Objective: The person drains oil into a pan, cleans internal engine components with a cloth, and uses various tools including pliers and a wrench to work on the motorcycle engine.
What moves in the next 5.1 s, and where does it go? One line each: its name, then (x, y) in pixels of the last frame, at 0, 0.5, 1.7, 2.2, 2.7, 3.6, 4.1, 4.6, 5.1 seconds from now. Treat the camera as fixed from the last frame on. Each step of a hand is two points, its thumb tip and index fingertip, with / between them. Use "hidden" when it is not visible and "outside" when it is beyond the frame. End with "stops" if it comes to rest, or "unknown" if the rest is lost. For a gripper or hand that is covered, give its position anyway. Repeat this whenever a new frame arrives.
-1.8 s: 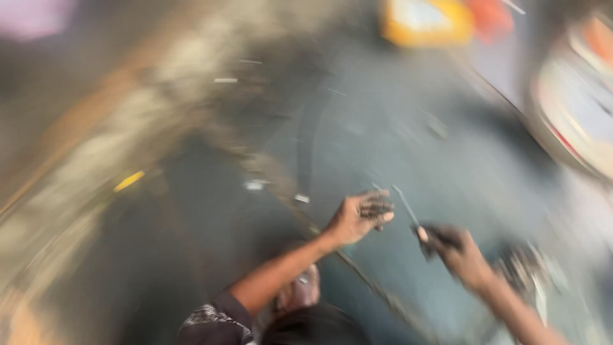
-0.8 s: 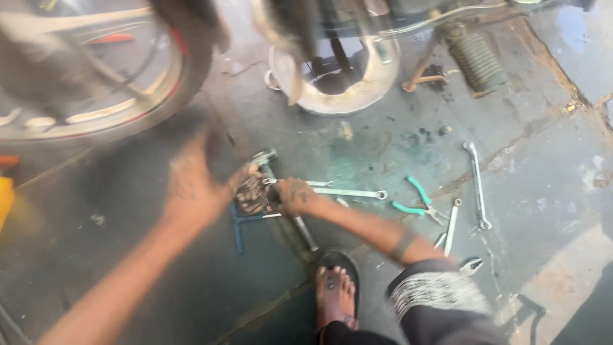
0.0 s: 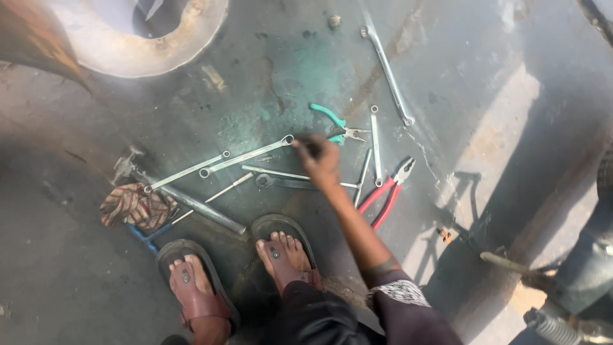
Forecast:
double-ended ring spanner: (247, 156) (247, 156) outside outside hidden hidden hidden hidden hidden
left hand: (275, 195)/(217, 157) (46, 237)/outside (277, 64)/(250, 32) outside outside outside outside outside outside
right hand: (294, 145)/(297, 140) (303, 159)/(300, 149) outside outside outside outside outside outside outside

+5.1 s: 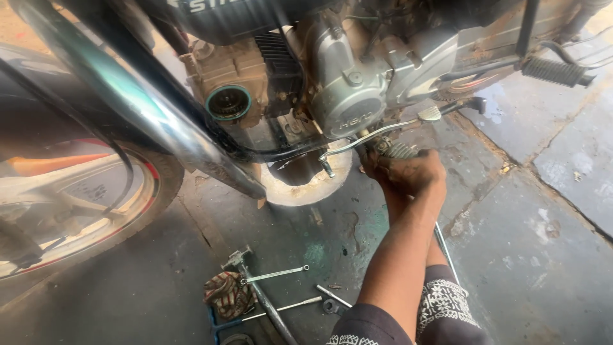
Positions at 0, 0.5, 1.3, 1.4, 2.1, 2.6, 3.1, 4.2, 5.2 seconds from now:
double-ended ring spanner: hidden (429, 237) (359, 146) (350, 146) (355, 151) (358, 154) (383, 211) stops
left hand: (408, 152)/(378, 146) (425, 150)/(394, 149) (367, 160)/(358, 148) (364, 148)/(343, 138) (366, 160)/(350, 138) (359, 166)/(347, 150) (321, 236)/(331, 213) (244, 190)/(206, 176) (236, 175)/(245, 161)
right hand: (391, 159)/(395, 155) (423, 239)/(432, 239) (370, 159)/(367, 144) (369, 164)/(367, 149) (358, 152)/(361, 142) (367, 165)/(372, 161) (362, 190)/(369, 189) (319, 134)/(316, 119) (312, 137)/(312, 117)

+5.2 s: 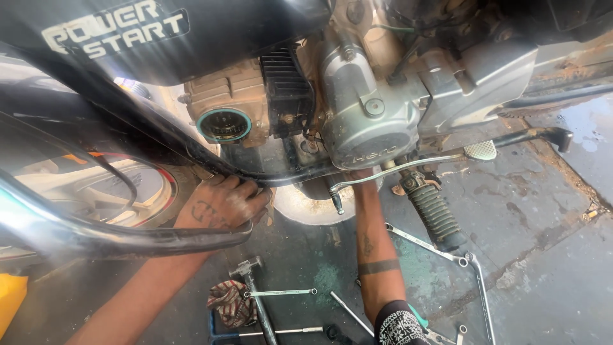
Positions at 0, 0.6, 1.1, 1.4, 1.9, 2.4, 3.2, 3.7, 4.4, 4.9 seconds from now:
left hand: (251, 205)/(263, 188) (248, 202)/(262, 192) (323, 175)/(330, 166) (325, 170)/(326, 155) (337, 142)/(344, 132) (342, 156)/(343, 137) (336, 166)/(341, 136) (335, 150)/(341, 138) (348, 150)/(351, 128) (349, 163)/(348, 126)
right hand: (352, 150)/(356, 124) (353, 139)/(347, 128) (365, 139)/(359, 130) (377, 134)/(372, 126) (377, 130)/(374, 120) (370, 133)/(368, 121) stops

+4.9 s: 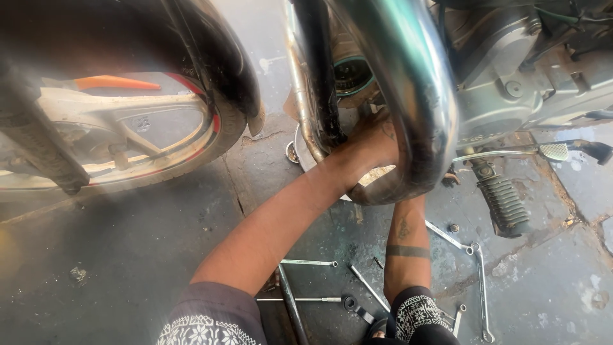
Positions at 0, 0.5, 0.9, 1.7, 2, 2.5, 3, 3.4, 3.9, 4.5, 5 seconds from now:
left hand: (416, 147)/(416, 110) (415, 137)/(412, 111) (418, 135)/(412, 122) (421, 133)/(416, 115) (420, 142)/(414, 106) (411, 109)/(406, 107) (396, 103)/(406, 112) (397, 110)/(404, 107) (391, 92)/(391, 101) (390, 128)/(397, 119) (388, 131)/(391, 127)
right hand: (415, 127)/(415, 112) (416, 124)/(418, 108) (416, 124)/(417, 108) (417, 124)/(419, 108) (421, 124)/(424, 108) (410, 131)/(411, 116) (396, 140)/(400, 127) (399, 140)/(395, 136) (386, 143)/(386, 134) (390, 168)/(389, 167) (381, 227)/(383, 216)

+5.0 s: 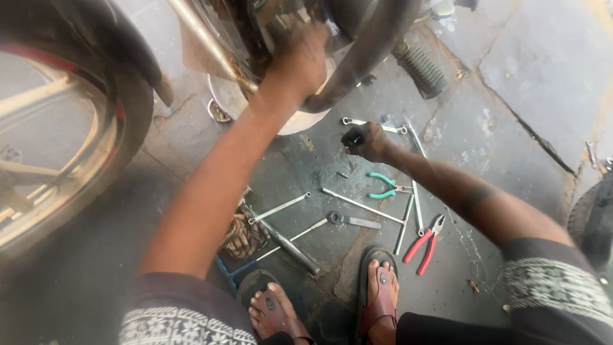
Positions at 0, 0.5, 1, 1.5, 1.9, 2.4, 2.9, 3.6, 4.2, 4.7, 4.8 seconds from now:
striped cloth rag: (243, 235) (243, 235) (250, 223) (297, 178) (304, 148) (326, 166) (265, 191) (289, 181) (222, 179) (304, 180) (280, 168)
short metal bolt: (352, 140) (331, 158) (341, 150) stops
left hand: (329, 51)/(330, 47) (250, 184)/(245, 163) (256, 208)/(249, 204) (299, 199)/(285, 174) (281, 148)/(280, 144) (330, 171)/(328, 146) (228, 169)/(247, 167) (281, 174)/(284, 169) (208, 173)/(221, 162) (310, 186)/(301, 165) (284, 159)/(289, 160)
right hand: (347, 151)/(345, 140) (325, 161)/(325, 150) (282, 224)/(274, 213) (329, 166)/(302, 156) (322, 152)/(318, 143) (332, 157)/(326, 144) (270, 181)/(298, 139) (345, 160)/(296, 151) (363, 164)/(311, 155) (350, 152)/(294, 159) (348, 157)/(291, 154)

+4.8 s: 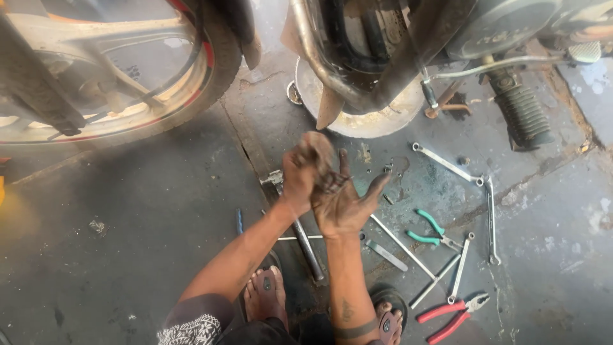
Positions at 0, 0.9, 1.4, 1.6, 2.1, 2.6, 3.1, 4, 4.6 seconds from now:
striped cloth rag: (317, 161) (325, 184) (288, 162) (291, 165) (274, 176) (334, 186) (308, 176) (350, 208) (418, 228)
left hand: (323, 153)/(327, 157) (330, 165)/(346, 154) (288, 137)/(293, 145) (285, 161)/(291, 126) (266, 149)/(275, 156) (328, 198)/(312, 151) (297, 167)/(313, 171) (357, 208)/(352, 200) (388, 242)/(388, 226)
right hand: (388, 176)/(334, 153) (383, 220)/(351, 215) (325, 249)/(315, 224) (326, 241)/(320, 198) (314, 227)/(313, 194) (346, 179)/(335, 172) (354, 181)/(336, 169) (422, 235)/(408, 228) (426, 316)/(426, 304)

